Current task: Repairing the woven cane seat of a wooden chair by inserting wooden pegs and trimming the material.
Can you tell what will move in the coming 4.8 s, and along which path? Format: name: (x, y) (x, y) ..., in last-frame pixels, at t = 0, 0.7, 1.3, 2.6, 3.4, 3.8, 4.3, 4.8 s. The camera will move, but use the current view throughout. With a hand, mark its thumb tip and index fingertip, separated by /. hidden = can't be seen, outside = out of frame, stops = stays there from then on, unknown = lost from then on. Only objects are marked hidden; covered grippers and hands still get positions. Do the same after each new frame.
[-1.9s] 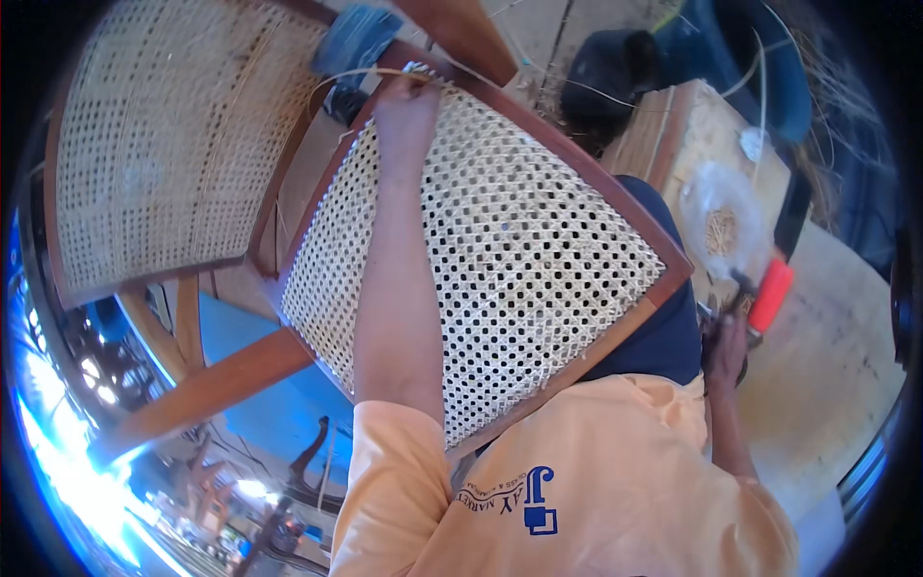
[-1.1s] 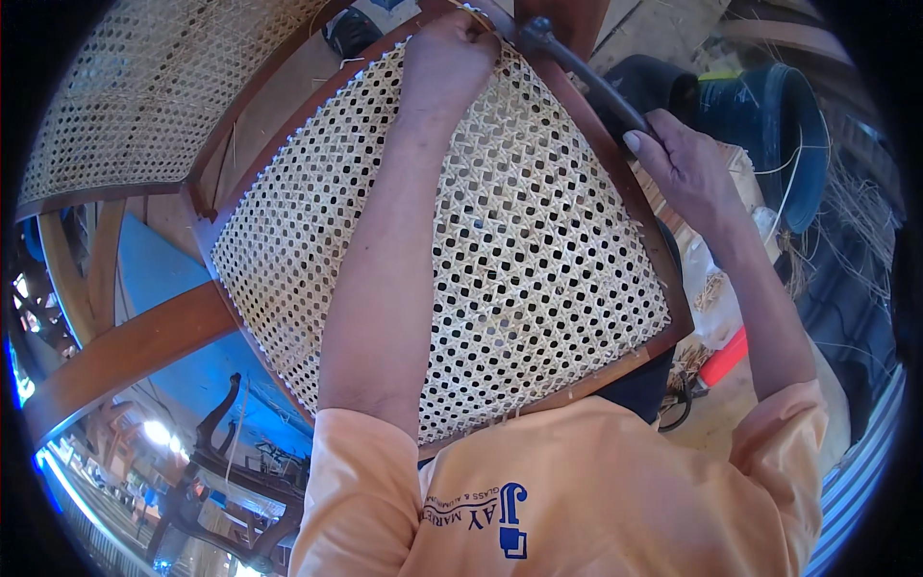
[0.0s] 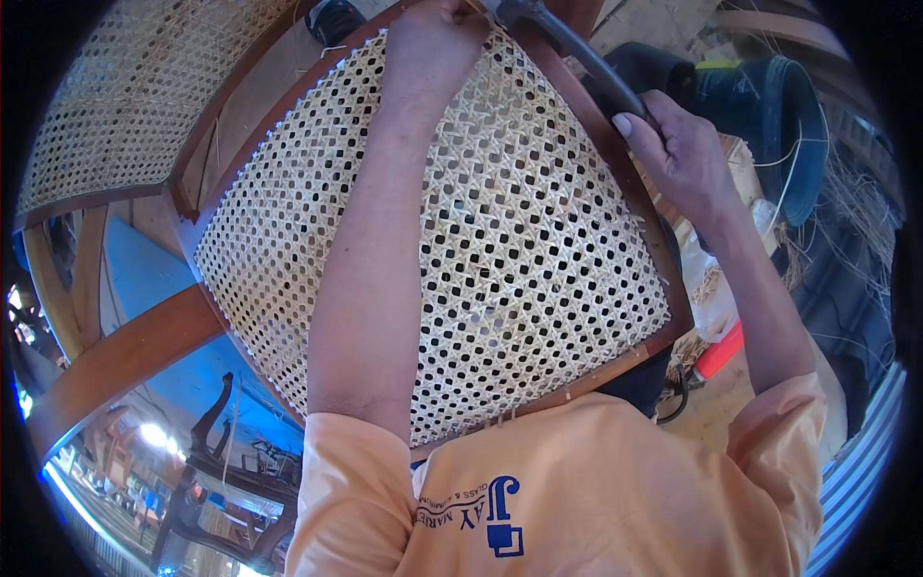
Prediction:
metal hammer with dark handle: (600, 72) (606, 73) (621, 81) (677, 283) (647, 165) (607, 376) (538, 426) (548, 428)
bunch of small wooden pegs: hidden hidden hidden hidden hidden (397, 300) (476, 322) (507, 233)
thin cane strand: (477, 6) hidden hidden outside stops
left hand: outside outside outside (460, 103)/(459, 70) (543, 259)/(534, 243) (373, 263)/(403, 243) (356, 252)/(475, 274) (506, 199)/(510, 143)
right hand: (624, 122)/(642, 128) (625, 120)/(645, 134) (641, 130)/(657, 145) (665, 351)/(680, 324) (670, 213)/(673, 182) (620, 398)/(628, 369) (567, 410)/(569, 387) (537, 220)/(518, 181)

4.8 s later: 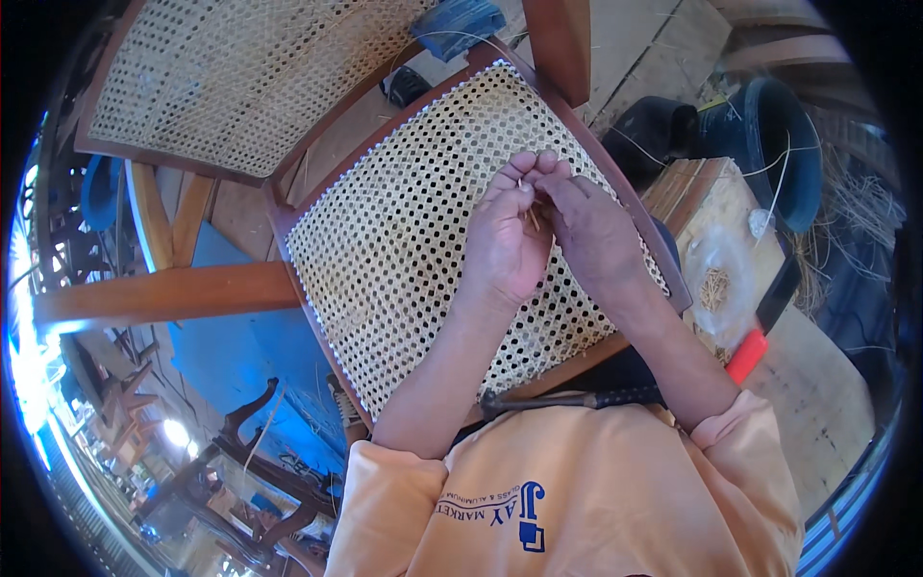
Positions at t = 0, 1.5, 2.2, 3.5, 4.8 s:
single small wooden peg: hidden (548, 85) hidden hidden (518, 69)
thin cane strand: (459, 35) (504, 34) (501, 41) (507, 47) (483, 48)
left hand: (533, 191)/(535, 157) (539, 72)/(533, 70) (539, 71)/(536, 72) (533, 74)/(530, 75) (492, 70)/(502, 65)
right hand: (556, 211)/(541, 182) (560, 82)/(560, 76) (552, 74)/(560, 75) (554, 81)/(562, 79) (520, 69)/(520, 60)

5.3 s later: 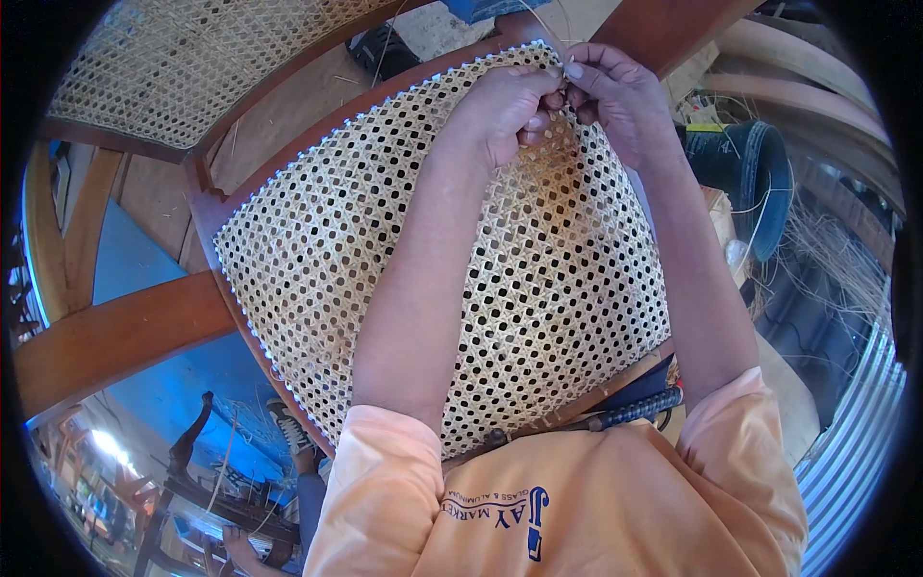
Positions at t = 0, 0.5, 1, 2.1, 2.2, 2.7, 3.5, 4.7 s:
left hand: (557, 75)/(562, 90) (567, 67)/(572, 81) (562, 15)/(543, 18) (568, 55)/(559, 49) (566, 53)/(556, 47) (560, 55)/(558, 49) (555, 61)/(555, 54) (554, 32)/(549, 35)
right hand: (576, 60)/(570, 59) (586, 63)/(577, 61) (589, 69)/(589, 62) (581, 69)/(585, 66) (582, 69)/(583, 65) (587, 68)/(588, 68) (583, 69)/(583, 70) (583, 70)/(580, 64)

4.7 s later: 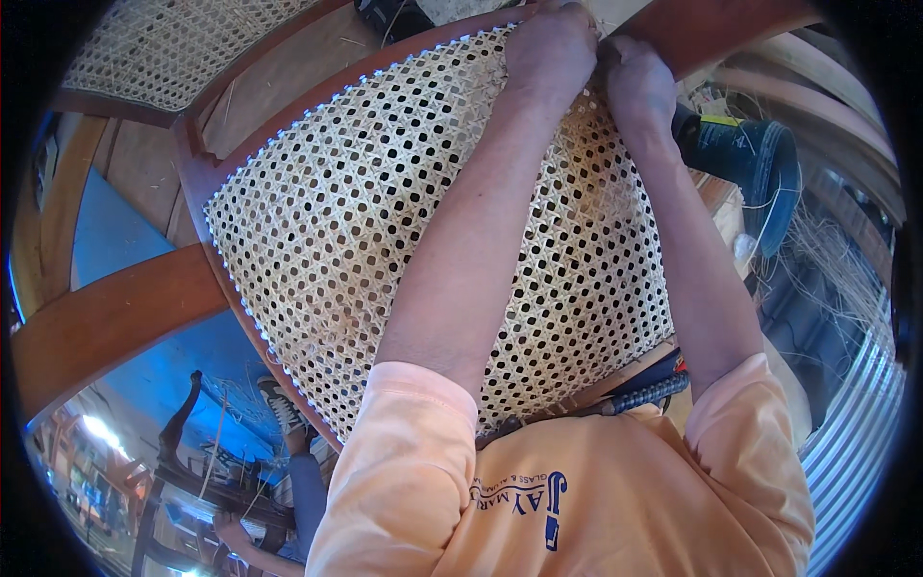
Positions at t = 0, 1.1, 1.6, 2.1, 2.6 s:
metal hammer with dark handle: (598, 410) (598, 410) (594, 404) (654, 312) (690, 109)
thin cane strand: hidden hidden (576, 11) outside (571, 7)
left hand: (590, 7)/(582, 10) (596, 5)/(587, 7) (592, 9)/outside (567, 27)/(552, 15) (591, 9)/outside
right hand: (613, 49)/(609, 43) (617, 32)/(620, 33) (610, 423)/(608, 396) (681, 349)/(683, 312) (698, 178)/(708, 147)

